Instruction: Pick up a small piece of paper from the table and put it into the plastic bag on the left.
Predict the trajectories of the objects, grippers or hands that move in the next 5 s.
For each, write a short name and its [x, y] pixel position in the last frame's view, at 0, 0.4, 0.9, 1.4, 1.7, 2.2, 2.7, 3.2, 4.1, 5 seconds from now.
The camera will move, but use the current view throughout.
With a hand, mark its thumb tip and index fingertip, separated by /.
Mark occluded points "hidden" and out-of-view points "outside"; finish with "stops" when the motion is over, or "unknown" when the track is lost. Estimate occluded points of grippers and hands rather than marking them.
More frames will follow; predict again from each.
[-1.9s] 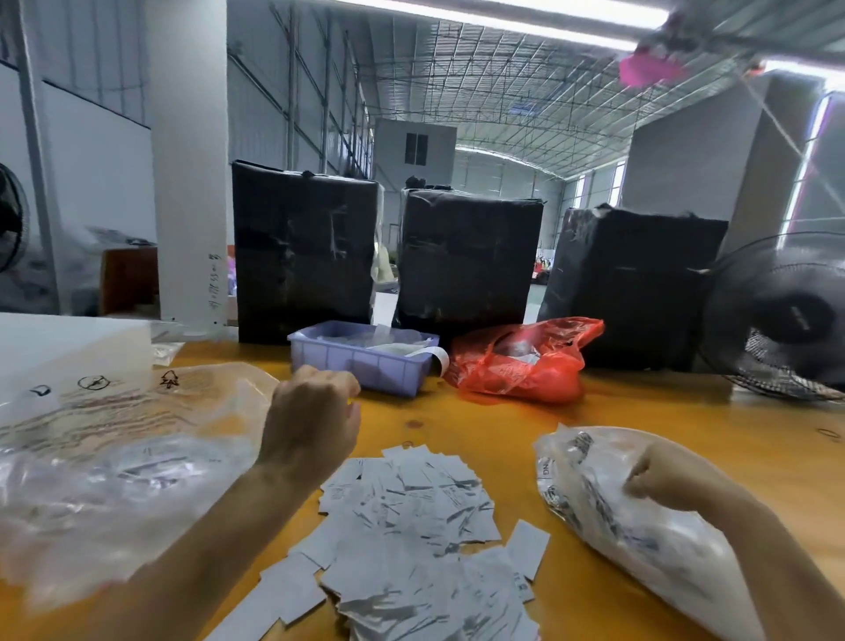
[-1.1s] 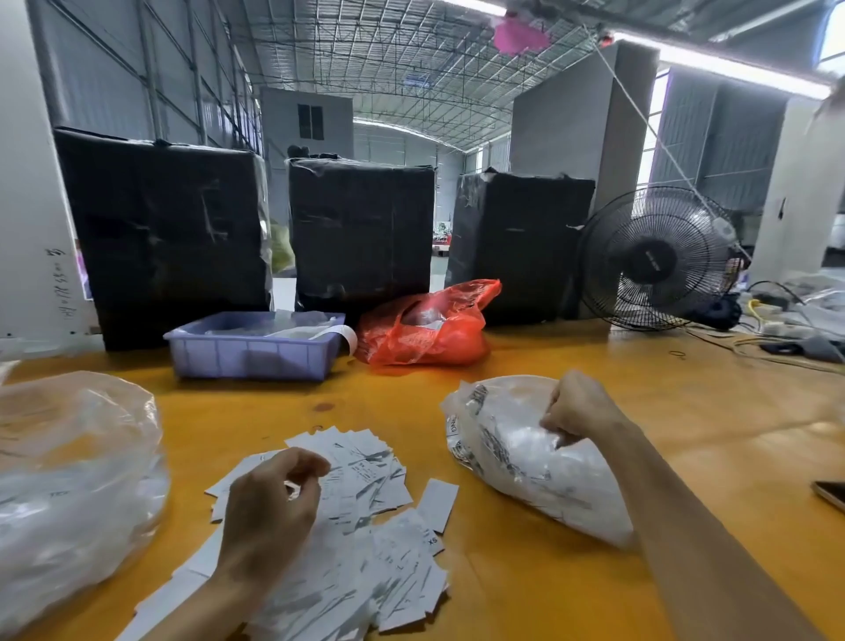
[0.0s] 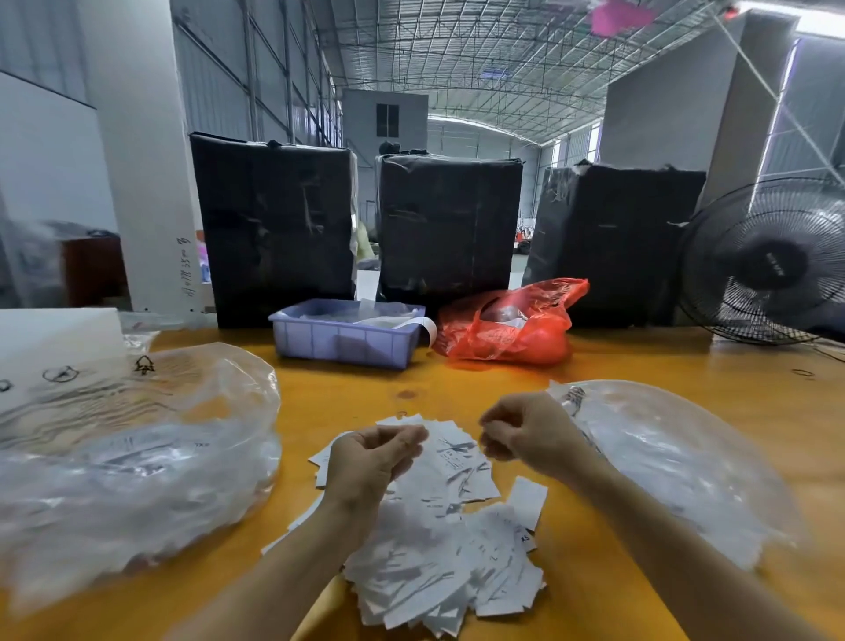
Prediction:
small clear plastic sleeve: [412, 431] [406, 440] [417, 439] [421, 430] [390, 431] [390, 433] [396, 431] [412, 432] stops
small white paper label: hidden hidden hidden hidden hidden hidden [466, 454] [478, 408] [456, 411] [468, 404]
left hand: [425, 431]/[424, 433] [397, 424]/[399, 430] [437, 438]/[408, 404] [437, 428]/[410, 399] [391, 421]/[387, 424] [398, 430]/[376, 415] [398, 417]/[398, 424] [426, 424]/[428, 428] [433, 431]/[425, 429] [437, 439]/[423, 425]
right hand: [491, 422]/[482, 427] [486, 449]/[473, 444] [430, 439]/[432, 444] [450, 438]/[443, 415] [461, 431]/[442, 411] [444, 469]/[407, 436] [459, 451]/[464, 451] [467, 413]/[481, 417] [450, 419]/[457, 414] [460, 412]/[468, 406]

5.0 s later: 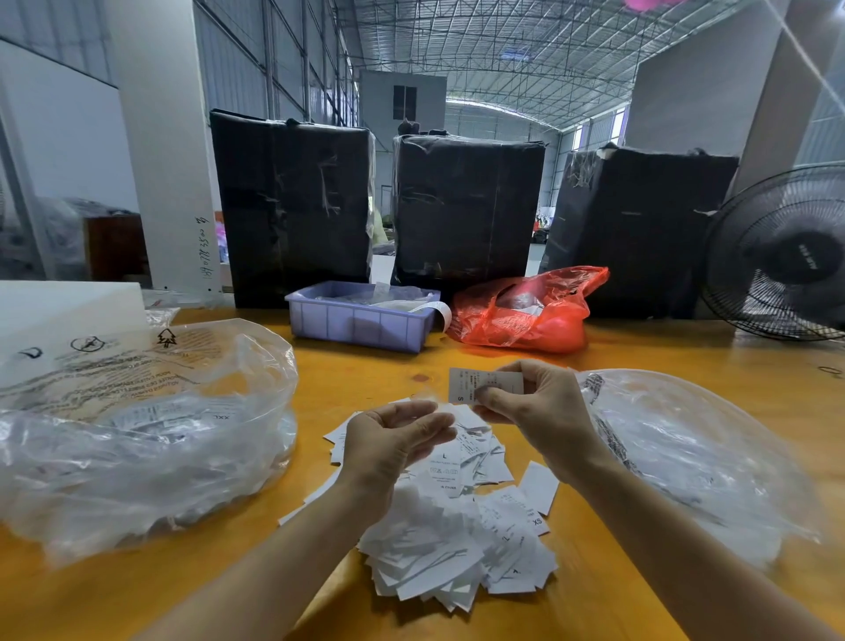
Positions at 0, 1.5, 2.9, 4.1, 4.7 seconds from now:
small clear plastic sleeve: [429, 415] [428, 416] [432, 423] [447, 441] [436, 443]
small white paper label: [485, 387] [482, 389] [482, 407] [471, 444] [436, 445]
left hand: [454, 420]/[439, 406] [449, 422]/[431, 405] [452, 423]/[437, 408] [456, 412]/[460, 435] [444, 409]/[449, 415]
right hand: [477, 394]/[484, 389] [476, 394]/[481, 390] [467, 408]/[473, 403] [465, 449]/[458, 408] [445, 407]/[440, 403]

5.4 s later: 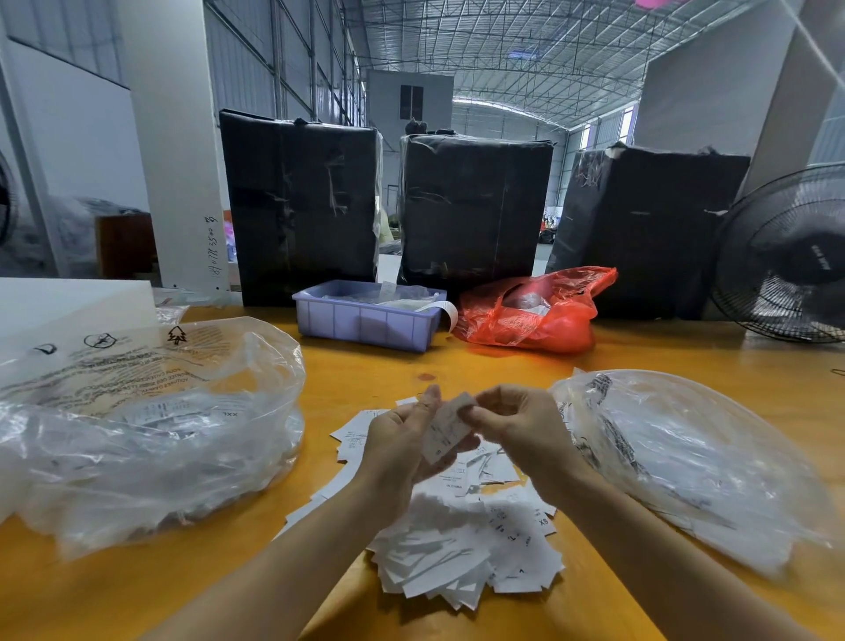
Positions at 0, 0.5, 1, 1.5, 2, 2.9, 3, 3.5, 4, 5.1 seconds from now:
small clear plastic sleeve: [446, 428] [467, 417] [459, 416] [329, 362] hidden hidden hidden hidden hidden hidden
small white paper label: [446, 428] [467, 417] [459, 416] [329, 362] hidden hidden hidden hidden hidden hidden
small clear plastic sleeve: hidden hidden hidden hidden hidden [472, 390] [468, 401] [458, 406] [460, 410] [418, 395]
left hand: [441, 387]/[461, 411] [475, 431]/[463, 416] [433, 384]/[463, 426] [316, 354]/[314, 363] [138, 376]/[134, 372] [491, 391]/[500, 407] [484, 405]/[491, 410] [458, 407]/[462, 407] [466, 417]/[457, 417] [418, 387]/[430, 391]
right hand: [459, 410]/[462, 413] [482, 378]/[470, 410] [485, 403]/[481, 403] [577, 372]/[569, 382] [634, 441]/[650, 447] [477, 391]/[482, 393] [473, 395]/[485, 399] [459, 403]/[458, 411] [462, 408]/[463, 416] [462, 424]/[456, 430]

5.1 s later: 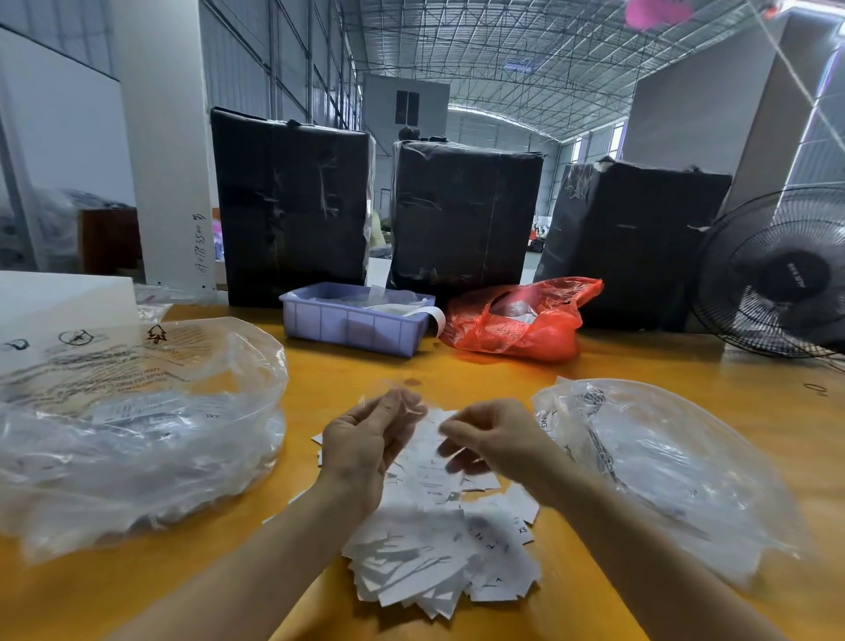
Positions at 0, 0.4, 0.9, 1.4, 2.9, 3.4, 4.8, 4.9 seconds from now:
small clear plastic sleeve: [401, 400] [410, 418] [402, 427] [406, 432] [441, 443] stops
left hand: [401, 392]/[413, 396] [416, 409]/[411, 416] [402, 413]/[398, 420] [403, 417]/[403, 415] [452, 434]/[452, 437] stops
right hand: [444, 430]/[439, 436] [521, 512]/[506, 456] [443, 461]/[402, 425] [454, 491]/[450, 469] [454, 409]/[464, 396] [456, 410]/[466, 399] [454, 409]/[462, 398] [451, 413]/[459, 403]

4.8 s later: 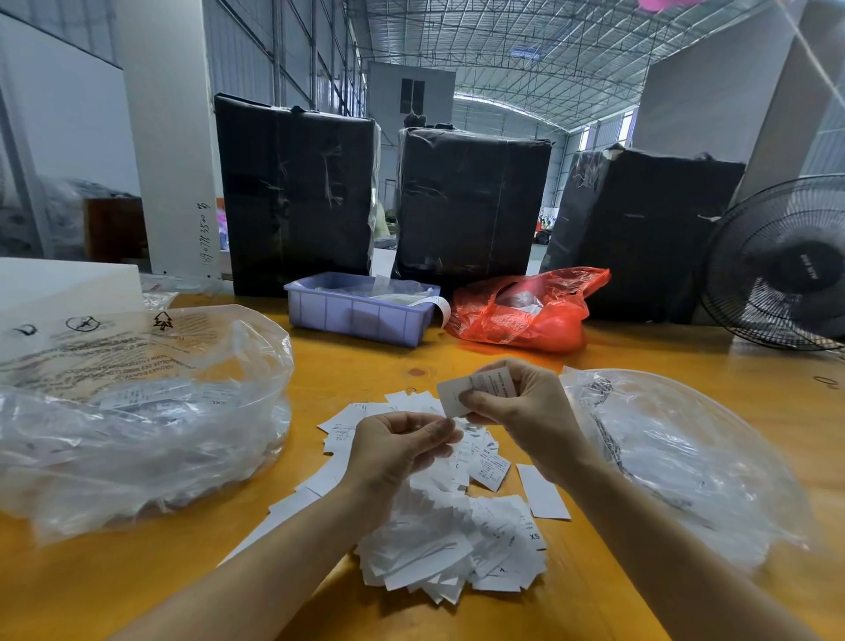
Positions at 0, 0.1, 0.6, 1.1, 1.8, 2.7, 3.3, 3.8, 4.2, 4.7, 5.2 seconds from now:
small clear plastic sleeve: [445, 431] [445, 431] [443, 434] [440, 450] [449, 438] stops
small white paper label: [477, 391] [472, 395] [463, 421] [464, 413] [484, 383] [480, 393] [482, 387] [477, 391] [478, 389] [478, 392] [472, 394]
right hand: [460, 398]/[469, 386] [457, 402]/[465, 392] [465, 429]/[454, 418] [466, 405]/[465, 401] [469, 395]/[476, 383] [466, 409]/[475, 397] [467, 399]/[474, 386] [464, 404]/[472, 393] [465, 400]/[473, 390] [462, 402]/[475, 393] [456, 410]/[468, 392]

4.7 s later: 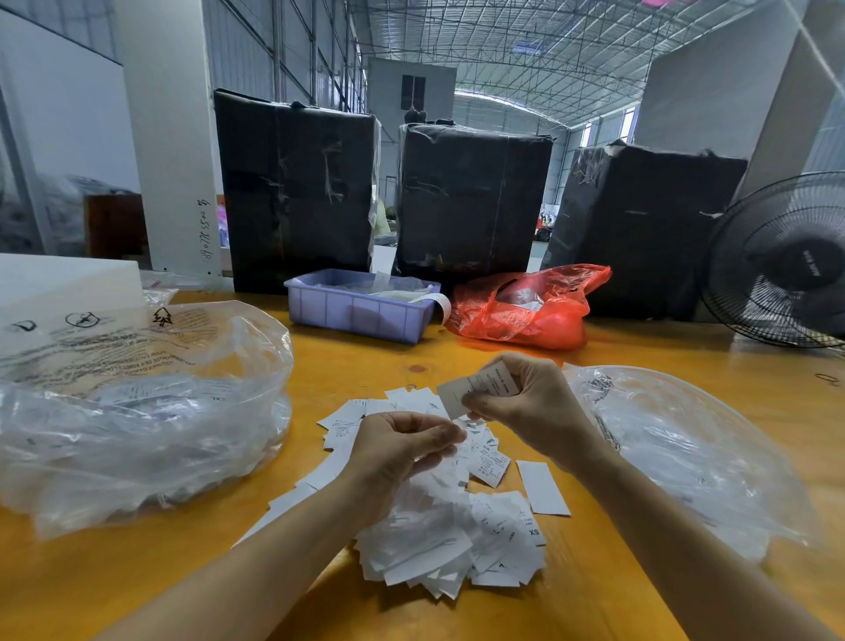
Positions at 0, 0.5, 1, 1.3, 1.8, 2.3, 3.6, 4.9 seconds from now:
small white paper label: [478, 389] [472, 390] [476, 388] [474, 389] [472, 395] [473, 394] [473, 395] [468, 440]
left hand: [459, 431]/[459, 431] [462, 434]/[453, 430] [462, 437]/[453, 431] [461, 437]/[454, 433] [459, 436]/[455, 431] [461, 437]/[453, 430] [447, 416]/[448, 415] [453, 411]/[460, 445]
right hand: [462, 398]/[475, 389] [456, 406]/[468, 388] [459, 402]/[471, 387] [458, 403]/[470, 385] [459, 415]/[466, 396] [460, 410]/[468, 392] [462, 399]/[475, 397] [465, 461]/[458, 425]

